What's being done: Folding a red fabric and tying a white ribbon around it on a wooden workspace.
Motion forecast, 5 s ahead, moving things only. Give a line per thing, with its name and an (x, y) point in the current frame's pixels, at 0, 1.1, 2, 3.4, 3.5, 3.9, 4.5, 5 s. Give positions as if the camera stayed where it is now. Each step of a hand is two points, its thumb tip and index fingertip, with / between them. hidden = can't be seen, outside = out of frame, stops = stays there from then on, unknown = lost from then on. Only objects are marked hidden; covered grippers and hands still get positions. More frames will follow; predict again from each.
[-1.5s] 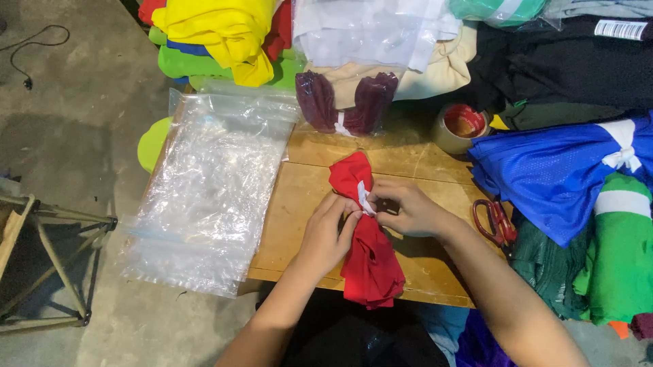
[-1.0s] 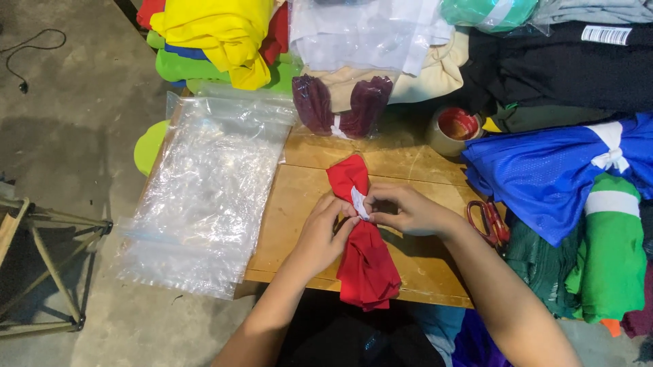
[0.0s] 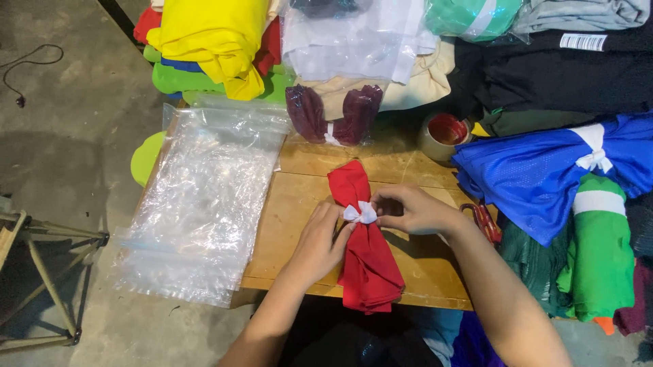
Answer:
red fabric: (365, 241) (362, 237) (362, 237) (448, 203) (468, 203) (565, 184) (528, 207) (383, 203)
white ribbon: (360, 213) (361, 215) (387, 203) (367, 211) (374, 214) (400, 206) (459, 116) (452, 108)
left hand: (355, 225)/(349, 221) (347, 226)/(344, 221) (331, 220)/(328, 206) (342, 230)/(351, 222) (341, 232)/(352, 221) (371, 223)/(401, 213) (476, 144)/(468, 140) (375, 237)/(378, 226)
right hand: (374, 222)/(373, 219) (370, 214)/(370, 210) (404, 175)/(409, 163) (476, 178)/(473, 175) (499, 183)/(499, 180) (609, 161)/(592, 142) (555, 181)/(558, 160) (408, 163)/(412, 144)

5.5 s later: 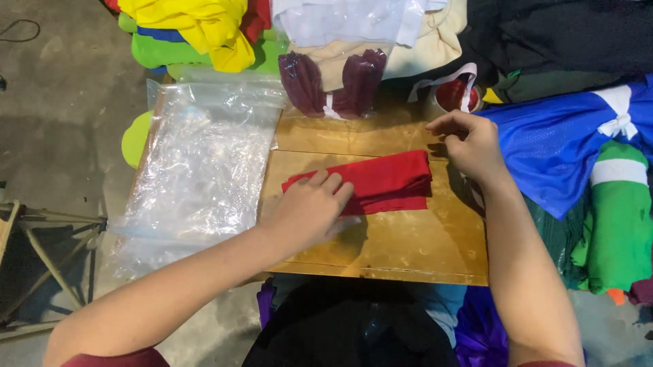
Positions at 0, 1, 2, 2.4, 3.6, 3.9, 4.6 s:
red fabric: (365, 185) (371, 179) (376, 182) (379, 183) (374, 173) (379, 166) (432, 175)
left hand: (353, 221)/(341, 196) (353, 160)/(352, 146) (341, 158)/(335, 146) (348, 168)/(344, 158) (329, 133)/(326, 125) (355, 111)/(357, 117) (474, 103)/(468, 72)
right hand: (452, 140)/(429, 127) (411, 132)/(410, 133) (424, 148)/(429, 126) (428, 152)/(412, 133) (431, 148)/(433, 140) (432, 146)/(433, 135) (482, 148)/(493, 128)

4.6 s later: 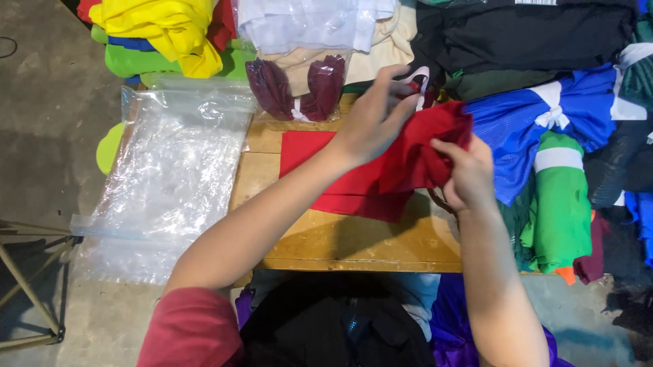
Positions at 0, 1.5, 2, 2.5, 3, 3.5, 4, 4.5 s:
red fabric: (388, 168) (360, 194) (362, 193) (364, 191) (363, 190) (363, 190) (367, 183) (371, 186)
left hand: (414, 99)/(409, 72) (317, 218)/(309, 179) (316, 222)/(308, 182) (342, 207)/(332, 172) (346, 208)/(334, 171) (346, 210)/(333, 172) (245, 223)/(251, 211) (242, 232)/(247, 220)
right hand: (431, 142)/(440, 123) (474, 163)/(479, 152) (455, 159)/(463, 151) (471, 155)/(470, 162) (476, 177)/(479, 160) (502, 164)/(492, 139) (343, 213)/(340, 204) (339, 217)/(336, 207)

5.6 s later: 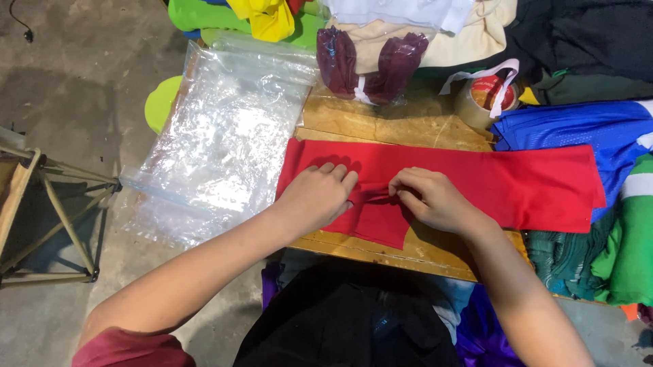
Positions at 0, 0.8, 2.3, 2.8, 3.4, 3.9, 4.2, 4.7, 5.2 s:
left hand: (346, 205)/(347, 183) (323, 189)/(333, 168) (297, 192)/(307, 187) (289, 222)/(297, 215) (290, 204)/(307, 192) (290, 198)/(304, 186) (299, 200)/(305, 188) (293, 201)/(305, 187) (287, 203)/(303, 182)
right hand: (399, 191)/(394, 195) (394, 185)/(385, 177) (392, 190)/(397, 183) (385, 236)/(385, 232) (393, 217)/(387, 204) (395, 204)/(388, 197) (390, 205)/(389, 200) (394, 200)/(394, 196) (398, 196)/(394, 192)

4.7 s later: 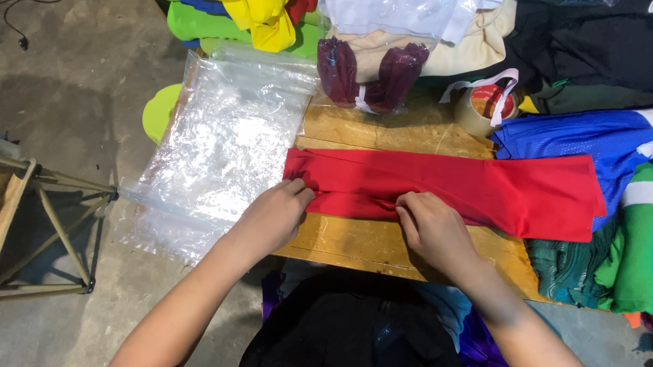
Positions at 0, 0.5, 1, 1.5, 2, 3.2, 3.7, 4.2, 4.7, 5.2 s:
left hand: (297, 212)/(309, 198) (291, 214)/(307, 193) (297, 219)/(310, 209) (294, 208)/(308, 197) (294, 205)/(306, 188) (337, 216)/(347, 201) (357, 218)/(368, 206) (370, 223)/(373, 204) (375, 220)/(378, 200) (321, 188)/(326, 177)
right hand: (399, 211)/(398, 206) (403, 207)/(398, 202) (397, 216)/(392, 209) (403, 200)/(396, 194) (403, 190)/(407, 182) (397, 205)/(388, 199) (369, 178)/(371, 170) (373, 160)/(368, 153) (377, 158)/(367, 153) (374, 161)/(359, 157)

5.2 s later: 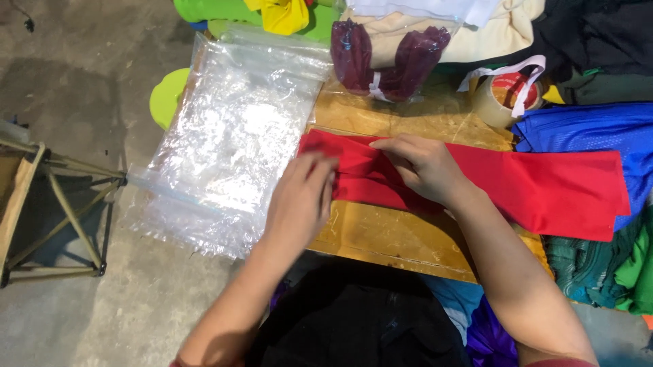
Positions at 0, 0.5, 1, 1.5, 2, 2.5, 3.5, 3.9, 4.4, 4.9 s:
red fabric: (461, 180) (465, 181) (465, 179) (462, 178) (462, 175) (458, 181) (439, 195) (443, 197) (462, 201) (459, 196)
left hand: (332, 177)/(337, 166) (344, 173)/(349, 164) (319, 187)/(327, 174) (313, 175)/(325, 160) (309, 187)/(320, 180) (306, 202)/(320, 191) (379, 213)/(365, 167) (381, 216)/(366, 164) (378, 213)/(363, 167) (405, 201)/(370, 156)
right hand: (387, 151)/(371, 146) (380, 170)/(369, 158) (410, 198)/(401, 183) (425, 168)/(413, 160) (432, 184)/(415, 175) (416, 171)/(416, 178) (427, 207)/(431, 162) (563, 183)/(618, 158) (614, 195)/(632, 193) (629, 176)/(629, 174)

